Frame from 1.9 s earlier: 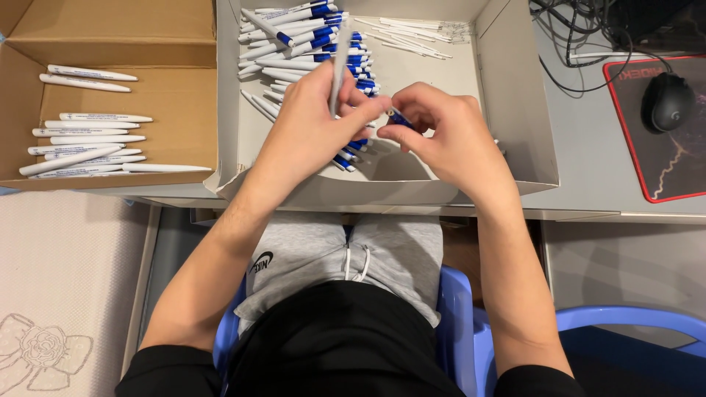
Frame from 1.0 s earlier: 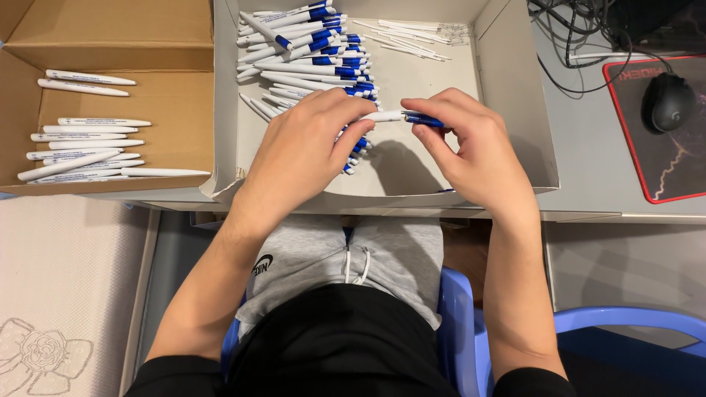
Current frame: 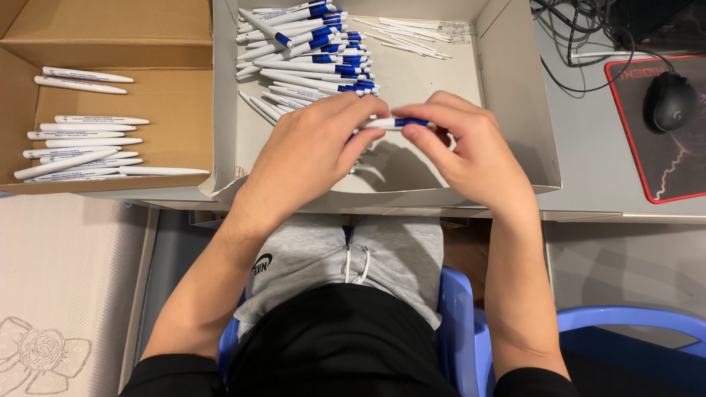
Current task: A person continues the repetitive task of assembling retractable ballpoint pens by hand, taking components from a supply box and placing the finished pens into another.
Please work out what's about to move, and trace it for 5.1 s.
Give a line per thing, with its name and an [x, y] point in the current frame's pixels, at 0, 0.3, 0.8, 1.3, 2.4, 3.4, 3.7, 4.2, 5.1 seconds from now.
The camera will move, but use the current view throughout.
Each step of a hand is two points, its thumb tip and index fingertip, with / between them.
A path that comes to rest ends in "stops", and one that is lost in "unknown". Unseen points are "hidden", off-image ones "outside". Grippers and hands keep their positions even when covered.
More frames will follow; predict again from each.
white pen barrel: [359, 125] [358, 124] [361, 125] [359, 130] [359, 137] [357, 178] [355, 153] stops
blue pen top with white clip: [413, 122] [407, 123] [407, 126] [414, 129] [407, 134] [405, 173] [400, 145] [402, 147] [405, 152]
left hand: [380, 132]/[381, 119] [379, 131]/[377, 118] [378, 131]/[385, 119] [378, 135]/[383, 124] [377, 149]/[386, 125] [381, 183]/[373, 173] [372, 154]/[365, 146] [375, 160]/[365, 153] [371, 167]/[367, 156]
right hand: [409, 127]/[396, 120] [416, 127]/[409, 123] [415, 116]/[407, 151] [411, 132]/[410, 131] [408, 140]/[402, 134] [404, 149]/[439, 198] [403, 159]/[399, 147] [404, 156]/[395, 145] [404, 151]/[404, 164]

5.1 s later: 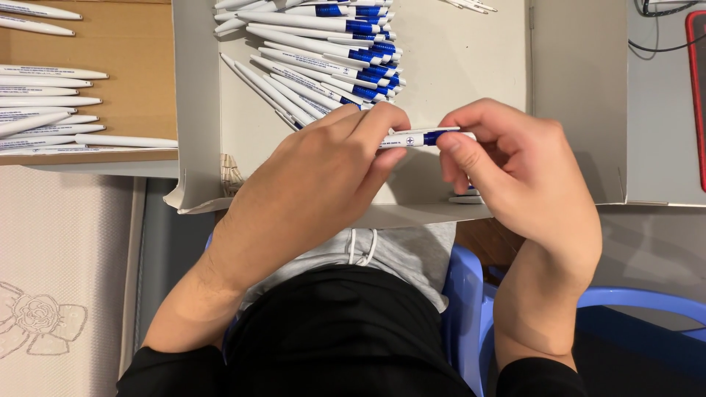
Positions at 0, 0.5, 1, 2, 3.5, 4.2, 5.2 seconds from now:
white pen barrel: [381, 140] [374, 142] [371, 143] [379, 144] hidden hidden [284, 134]
blue pen top with white clip: [446, 137] [449, 134] [443, 137] [444, 152] hidden hidden [318, 135]
left hand: [400, 156]/[394, 139] [391, 154]/[379, 151] [391, 156]/[379, 148] [387, 159]/[381, 148] [300, 99]/[284, 75] [333, 117]/[327, 127] [323, 60]/[315, 40]
right hand: [444, 135]/[441, 151] [442, 139]/[437, 135] [439, 144]/[436, 133] [452, 125]/[462, 198] [508, 72]/[525, 93] [485, 58]/[497, 54] [525, 30]/[537, 23]

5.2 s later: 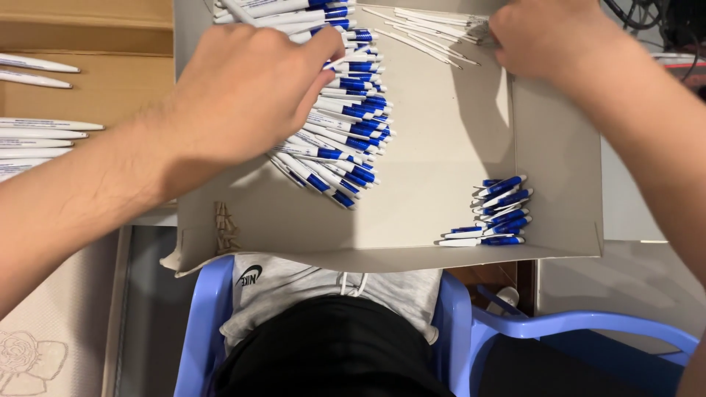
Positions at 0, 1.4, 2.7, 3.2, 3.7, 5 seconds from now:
thin white ink refill: [334, 63] [341, 67] [394, 129] [406, 74] [459, 69] [484, 93]
small metal spring: hidden hidden [412, 128] [442, 58] [511, 31] [455, 73]
left hand: [323, 73]/[316, 54] [332, 74]/[330, 71] [394, 130]/[383, 142] [401, 89]/[400, 90] outside/[86, 16] outside
right hand: [512, 49]/[522, 42] [520, 47]/[542, 63] [418, 126]/[417, 138] [407, 67]/[407, 100] [467, 51]/[471, 59] [472, 92]/[467, 93]

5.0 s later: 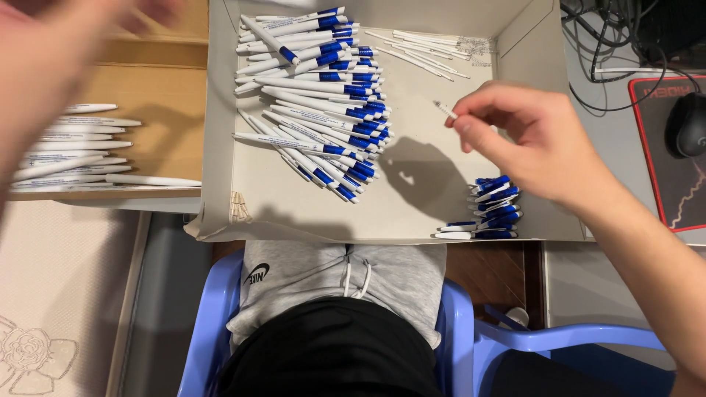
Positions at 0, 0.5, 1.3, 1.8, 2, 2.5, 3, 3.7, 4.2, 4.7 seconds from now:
white pen barrel: hidden [358, 104] [411, 132] [402, 140] [393, 122] [350, 115] [317, 149] [284, 201] [272, 221] [277, 226]
blue pen top with white clip: hidden hidden hidden hidden hidden [492, 183] [490, 174] [451, 205] stops
left hand: [183, 2]/[189, 21] [293, 109]/[282, 101] [368, 156]/[380, 151] [375, 155]/[398, 137] [358, 150]/[422, 84] [325, 147]/[380, 87] [299, 174]/[333, 156] [278, 212]/[274, 234] [267, 240]/[270, 255] [265, 225]/[267, 242]
right hand: [459, 124]/[455, 125] [456, 122]/[449, 125] [472, 112]/[433, 94] [460, 150]/[410, 71] [515, 114]/[469, 27] [495, 190]/[492, 187] [487, 183]/[484, 170] [448, 212]/[442, 201] stops

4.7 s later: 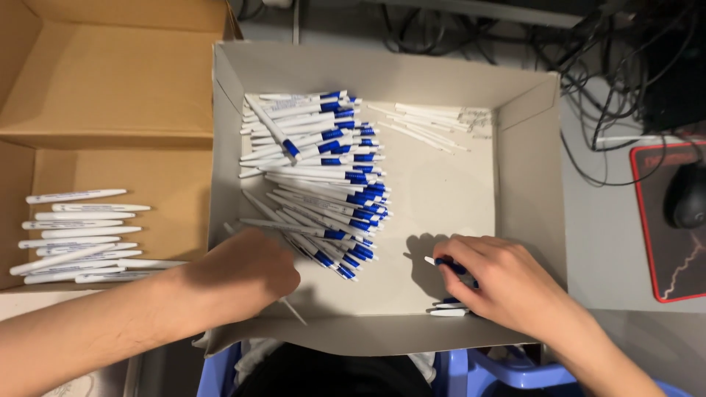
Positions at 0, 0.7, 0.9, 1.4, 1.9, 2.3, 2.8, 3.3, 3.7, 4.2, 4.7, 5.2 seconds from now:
white pen barrel: [268, 277] [327, 248] [335, 251] [331, 235] [353, 249] [366, 263] [362, 255] [365, 256] [361, 244] [364, 246] [370, 252] [369, 268]
blue pen top with white clip: [448, 265] [428, 251] [423, 248] [429, 239] [432, 252] [432, 249] [436, 242] stops
small plastic click piece: hidden [393, 254] [400, 253] [397, 246] [417, 249] hidden hidden hidden hidden hidden hidden hidden
left hand: [256, 275]/[258, 295] [379, 254]/[388, 252] [392, 256]/[395, 255] [395, 250]/[394, 247] [415, 249]/[407, 244] [379, 237]/[400, 261] [412, 253]/[424, 247] [418, 245]/[424, 249] [425, 240]/[428, 237] [427, 241]/[431, 238] [426, 237]/[432, 239] [389, 232]/[425, 244]
right hand: [446, 270]/[440, 258] [432, 269]/[429, 247] [427, 264]/[422, 239] [428, 254]/[426, 237] [425, 267]/[429, 248] [421, 269]/[428, 242] [429, 256]/[433, 237] [435, 253]/[433, 236] [431, 250]/[438, 234] [429, 251]/[441, 240] [433, 248]/[441, 238] [435, 249]/[436, 236]

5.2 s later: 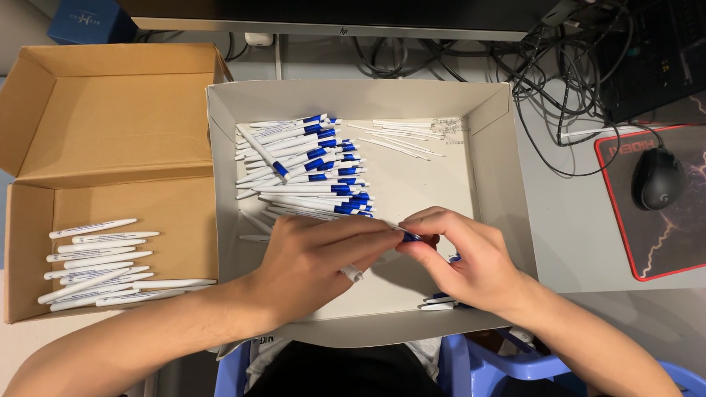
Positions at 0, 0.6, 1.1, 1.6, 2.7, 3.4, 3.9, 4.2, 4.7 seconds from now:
white pen barrel: [345, 268] [345, 248] [323, 252] [318, 241] [350, 237] [350, 240] stops
blue pen top with white clip: [409, 235] [417, 233] [437, 231] [442, 230] [412, 238] [410, 244] [409, 245] [406, 238] [407, 245]
left hand: [363, 232]/[394, 240] [399, 243]/[407, 237] [383, 246]/[387, 239] [375, 241]/[378, 229] [367, 249]/[379, 233] [375, 249]/[379, 230] [387, 254]/[387, 237] [383, 248]/[381, 233] [383, 246]/[384, 237]
right hand: [408, 245]/[409, 233] [410, 245]/[411, 228] [443, 231]/[427, 239] [451, 227]/[446, 229] [419, 244]/[402, 229] [413, 250]/[394, 236] [411, 247]/[418, 240] [414, 248]/[409, 232] [423, 241]/[410, 246]

